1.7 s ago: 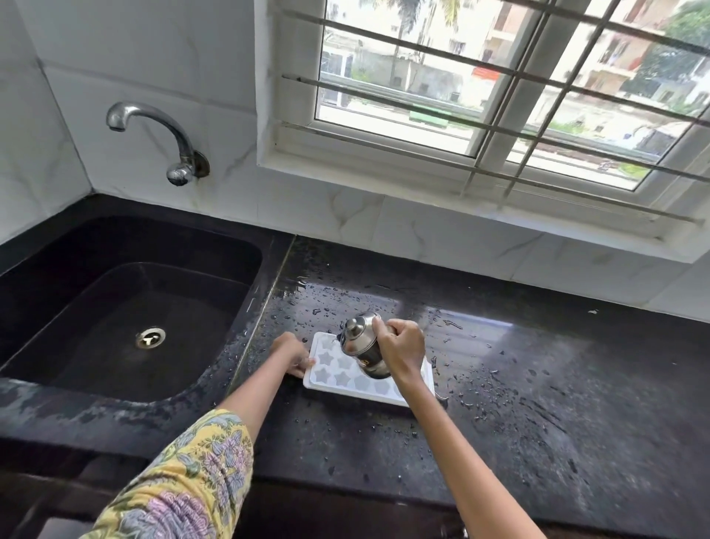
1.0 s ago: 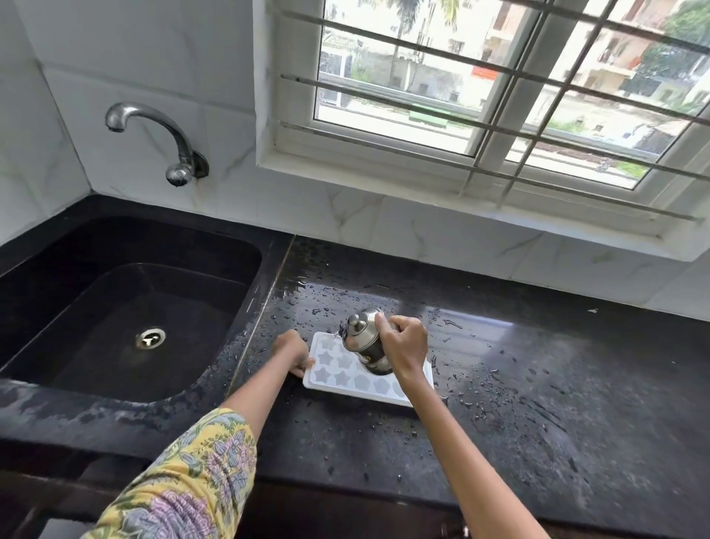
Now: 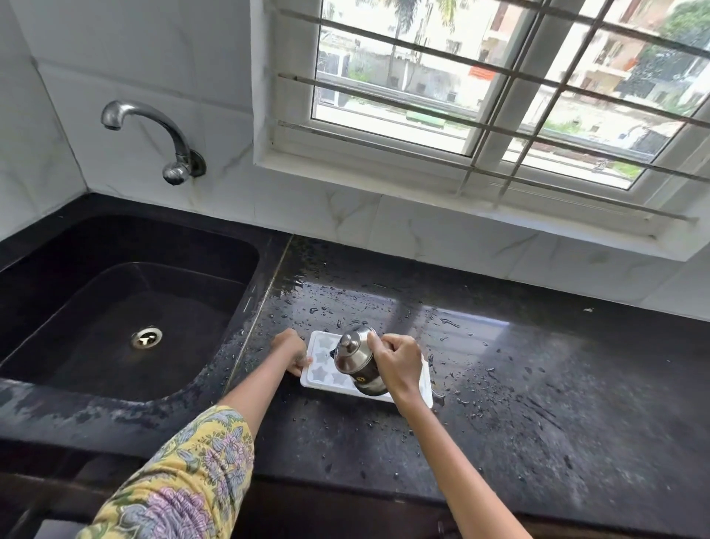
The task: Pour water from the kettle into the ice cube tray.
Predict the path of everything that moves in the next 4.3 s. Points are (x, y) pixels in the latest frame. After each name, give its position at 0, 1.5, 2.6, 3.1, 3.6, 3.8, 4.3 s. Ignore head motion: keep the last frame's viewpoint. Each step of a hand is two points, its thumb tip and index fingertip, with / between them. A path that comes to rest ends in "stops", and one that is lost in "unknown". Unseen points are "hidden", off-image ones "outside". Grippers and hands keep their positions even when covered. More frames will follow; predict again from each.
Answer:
small steel kettle: (362, 360) (380, 350) (384, 362) (395, 358) (398, 368) stops
left hand: (308, 367)/(298, 360) (306, 366)/(298, 360) (294, 353)/(292, 356) (294, 351)/(290, 347) (291, 354)/(292, 350) (294, 352)/(297, 359) (295, 358)/(298, 360)
right hand: (368, 333)/(384, 360) (394, 321)/(403, 350) (393, 335)/(406, 366) (408, 334)/(419, 362) (410, 345)/(421, 374) (410, 351)/(416, 379) (415, 347)/(421, 375)

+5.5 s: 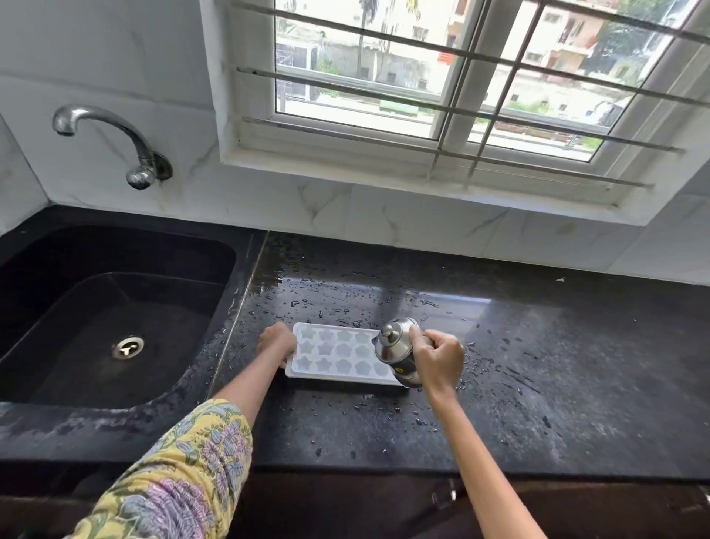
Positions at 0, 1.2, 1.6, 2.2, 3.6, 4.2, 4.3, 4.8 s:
small steel kettle: (398, 350) (407, 358) (417, 347) (417, 366) (434, 367) (438, 365) stops
right hand: (410, 326)/(419, 353) (422, 335)/(430, 363) (431, 325)/(440, 354) (427, 345)/(432, 374) (448, 343)/(452, 373) (452, 345)/(458, 375) stops

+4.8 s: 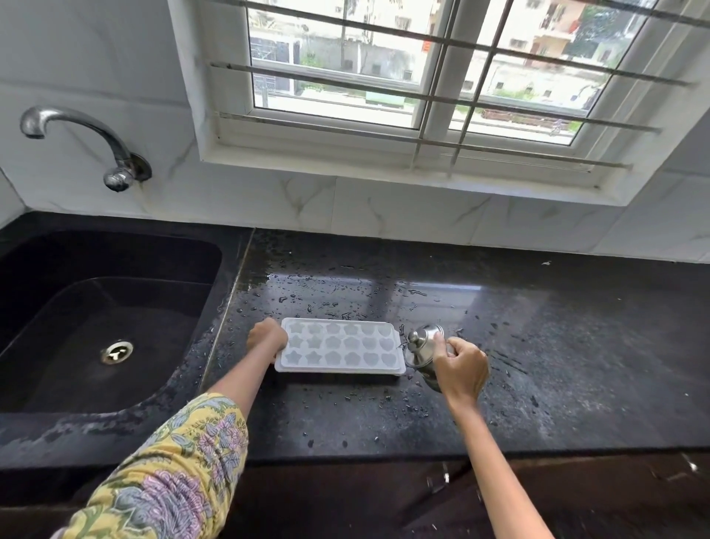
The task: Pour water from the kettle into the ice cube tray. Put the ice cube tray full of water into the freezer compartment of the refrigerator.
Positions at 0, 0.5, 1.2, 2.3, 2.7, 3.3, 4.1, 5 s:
small steel kettle: (427, 353) (435, 355) (444, 337) (441, 329) (441, 329) (441, 329) hidden hidden
white ice cube tray: (339, 346) (339, 346) (339, 346) (341, 350) (373, 385) outside outside hidden
left hand: (268, 343)/(268, 346) (265, 340)/(269, 343) (278, 348)/(275, 346) (276, 347)/(285, 347) (311, 366)/(314, 370) (467, 459)/(462, 469) outside unknown
right hand: (438, 334)/(443, 362) (455, 334)/(447, 349) (464, 335)/(464, 358) (402, 349)/(398, 361) (441, 403)/(436, 407) outside outside unknown

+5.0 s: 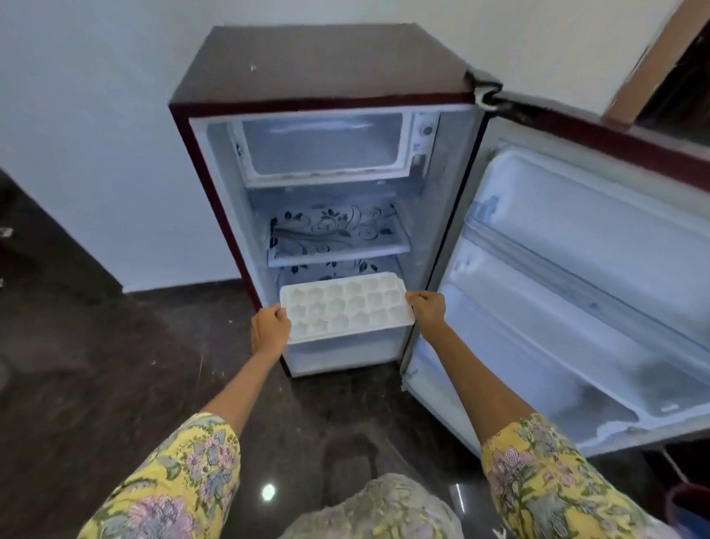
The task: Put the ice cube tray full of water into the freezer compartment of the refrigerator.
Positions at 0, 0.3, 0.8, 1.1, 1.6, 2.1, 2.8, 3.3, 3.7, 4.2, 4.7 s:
white ice cube tray: (346, 307) (337, 237) (327, 165) (322, 153) (321, 146) (324, 151) (322, 153) (322, 153) (322, 153) (322, 153) hidden
maroon refrigerator door: (571, 295) (571, 295) (571, 295) (571, 295) (571, 295) (571, 295) (571, 295) (547, 348) (507, 379) (384, 355) (339, 277)
left hand: (276, 317)/(279, 325) (266, 243)/(267, 247) (261, 168)/(267, 173) (268, 158)/(266, 161) (274, 141)/(278, 155) (280, 171)/(274, 142) (552, 251)/(554, 256) (626, 380)/(625, 320) (500, 404)/(508, 332) (286, 357)/(298, 326) (217, 296)/(208, 259)
right hand: (410, 299)/(410, 311) (401, 235)/(400, 239) (378, 151)/(382, 153) (375, 138)/(377, 141) (371, 136)/(373, 141) (366, 150)/(370, 157) (599, 290)/(586, 302) outside outside/(705, 518) (397, 434)/(410, 427) (228, 288)/(255, 280)

